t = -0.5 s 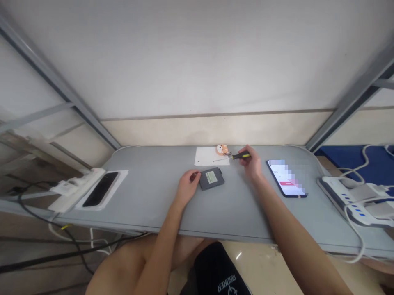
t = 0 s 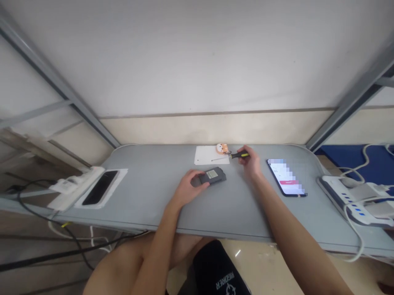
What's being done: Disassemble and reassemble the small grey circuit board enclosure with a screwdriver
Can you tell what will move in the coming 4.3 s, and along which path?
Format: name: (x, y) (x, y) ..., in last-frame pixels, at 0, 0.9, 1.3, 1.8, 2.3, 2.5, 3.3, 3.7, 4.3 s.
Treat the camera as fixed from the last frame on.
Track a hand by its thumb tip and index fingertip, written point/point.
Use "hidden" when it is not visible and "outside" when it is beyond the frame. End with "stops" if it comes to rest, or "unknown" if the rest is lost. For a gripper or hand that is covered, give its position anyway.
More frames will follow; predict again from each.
black and yellow screwdriver: (235, 156) (219, 163) (219, 164) (215, 160) (227, 158) (233, 161) stops
left hand: (207, 183)/(205, 174) (190, 171)/(195, 172) (191, 174)/(197, 175) (190, 175)/(196, 173) (195, 175)/(198, 172) (196, 175)/(199, 170) (206, 178)/(210, 170) stops
right hand: (244, 145)/(241, 153) (225, 154)/(223, 160) (227, 154)/(224, 160) (217, 158)/(215, 160) (235, 149)/(232, 156) (240, 148)/(239, 157) stops

